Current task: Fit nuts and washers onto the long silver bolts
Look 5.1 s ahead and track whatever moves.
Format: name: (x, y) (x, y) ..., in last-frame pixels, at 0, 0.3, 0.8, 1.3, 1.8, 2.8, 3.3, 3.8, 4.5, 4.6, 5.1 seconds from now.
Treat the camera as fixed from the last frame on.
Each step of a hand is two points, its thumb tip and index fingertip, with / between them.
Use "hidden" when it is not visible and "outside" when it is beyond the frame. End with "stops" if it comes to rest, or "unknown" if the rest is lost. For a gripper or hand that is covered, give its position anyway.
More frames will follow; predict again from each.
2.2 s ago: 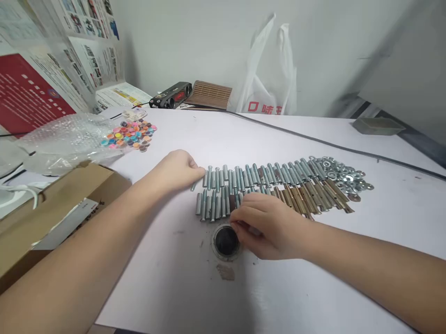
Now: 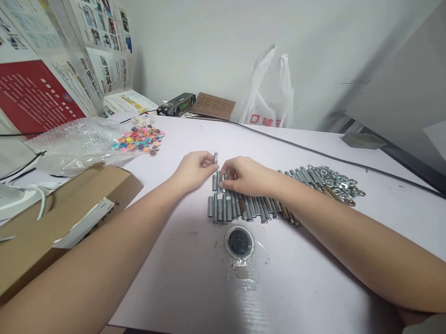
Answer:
silver metal sleeve: (222, 181) (222, 173) (226, 152) (229, 151) (230, 149) (220, 158) stops
flat silver washer: hidden hidden hidden hidden hidden hidden hidden hidden (240, 165) (237, 169) (221, 192)
left hand: (219, 167)/(215, 166) (219, 167)/(216, 167) (220, 168)/(217, 166) (221, 168)/(220, 167) (221, 169)/(221, 168) (221, 169)/(219, 166) (225, 166)/(224, 158) (226, 164)/(223, 162) stops
right hand: (222, 185)/(224, 178) (221, 178)/(223, 173) (229, 151)/(227, 148) (227, 156)/(219, 147) (228, 155)/(222, 152) (293, 143)/(299, 145) (307, 155)/(315, 154) (306, 165)/(313, 162) (243, 151)/(252, 160) (232, 152)/(243, 161) (223, 194)/(228, 198)

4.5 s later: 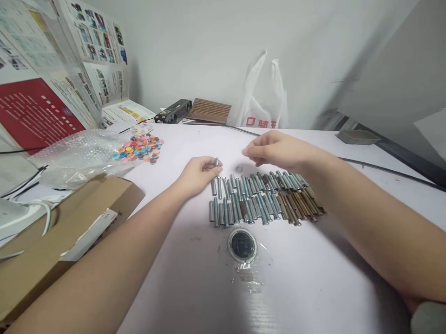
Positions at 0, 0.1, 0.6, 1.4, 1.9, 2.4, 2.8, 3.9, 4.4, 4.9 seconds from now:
flat silver washer: (239, 169) (236, 174) (222, 197) (221, 187) (221, 159) (218, 163) stops
right hand: (241, 156)/(251, 163) (230, 157)/(242, 165) (224, 198)/(229, 202) (225, 196)/(234, 198) (219, 154)/(231, 163) (217, 157)/(230, 167) (215, 157)/(229, 168) (323, 138)/(330, 157) (320, 159)/(329, 156) unknown

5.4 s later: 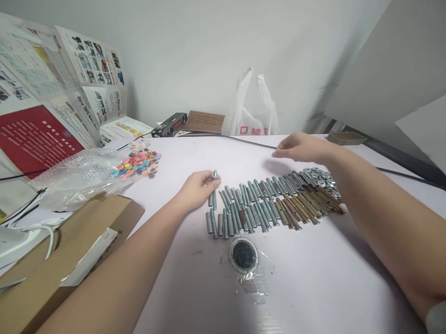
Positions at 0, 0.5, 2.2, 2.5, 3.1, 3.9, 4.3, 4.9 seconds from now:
small silver washer: (276, 150) (215, 173) (213, 174) (213, 174) (214, 174) hidden hidden hidden
silver hex nut: hidden hidden hidden hidden (224, 165) (214, 173) stops
right hand: (273, 157)/(278, 158) (215, 170)/(229, 175) (308, 166)/(313, 165) (301, 171)/(310, 170) (223, 162)/(226, 164) (218, 165)/(210, 169) (215, 172)/(211, 173) (217, 170)/(209, 169)

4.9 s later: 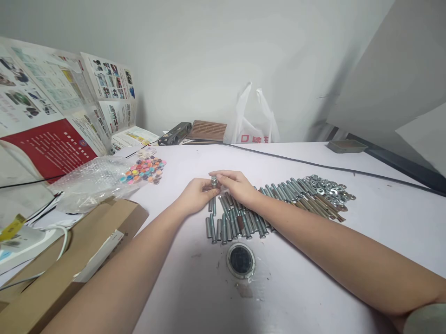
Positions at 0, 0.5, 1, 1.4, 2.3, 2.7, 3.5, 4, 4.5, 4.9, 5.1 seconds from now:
right hand: (217, 177)/(210, 176) (226, 175)/(218, 178) (222, 182)/(210, 178) (223, 179)/(214, 176) (220, 187)/(211, 174) (220, 185)/(214, 179) (220, 186)/(215, 174) (220, 186)/(215, 178) (218, 190)/(210, 178) (220, 187)/(216, 177) (216, 191)/(209, 176)

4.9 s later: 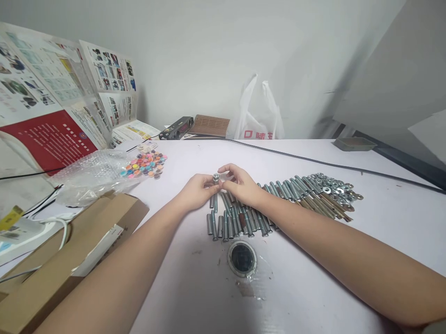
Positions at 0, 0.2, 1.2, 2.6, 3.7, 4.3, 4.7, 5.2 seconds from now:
long silver bolt: (216, 180) (216, 179) (216, 179) (216, 179) (217, 180) (218, 179) (218, 175) (229, 168)
silver metal sleeve: hidden hidden hidden hidden hidden hidden (217, 175) (228, 168)
silver hex nut: (216, 176) (216, 175) (216, 177) (216, 176) (217, 176) (220, 176) (222, 173) (237, 165)
left hand: (223, 187)/(222, 191) (221, 188)/(220, 191) (224, 187)/(221, 191) (224, 187)/(220, 192) (224, 187)/(221, 192) (223, 186)/(224, 188) (217, 177)/(221, 175) (220, 179)/(215, 166)
right hand: (222, 184)/(218, 173) (218, 187)/(211, 171) (222, 183)/(218, 175) (222, 182)/(219, 175) (221, 184)/(215, 177) (221, 179)/(215, 174) (223, 173)/(222, 171) (237, 163)/(237, 167)

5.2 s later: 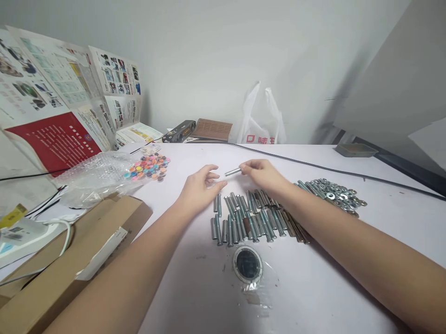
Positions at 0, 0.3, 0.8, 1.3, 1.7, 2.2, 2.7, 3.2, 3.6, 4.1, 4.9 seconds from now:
long silver bolt: (233, 172) (263, 164) (260, 153) stops
silver metal sleeve: (232, 172) (262, 164) (259, 153) stops
silver hex nut: (241, 169) (248, 165) (259, 160) (267, 155) stops
silver metal sleeve: (216, 203) (216, 203) (216, 203) (216, 203) (216, 203) (210, 198) (213, 208) (205, 183) (206, 169) (208, 166) (211, 169)
long silver bolt: (220, 204) (220, 204) (220, 204) (220, 204) (220, 204) (220, 204) (220, 204) (221, 193) (222, 183) stops
left hand: (225, 183)/(220, 170) (219, 185)/(219, 182) (216, 188)/(219, 187) (217, 188)/(219, 189) (219, 189)/(215, 195) (214, 199)/(210, 196) (211, 196)/(211, 198) (206, 180)/(204, 182) (205, 169)/(206, 171) (204, 170)/(207, 169) (207, 165)/(215, 174)
right hand: (242, 167)/(241, 171) (269, 165)/(270, 165) (267, 157)/(267, 155) (284, 150)/(316, 155) (349, 164)/(360, 185) (319, 172)/(348, 192) (267, 204)/(292, 213) (223, 208)/(223, 210) (228, 185)/(223, 183) stops

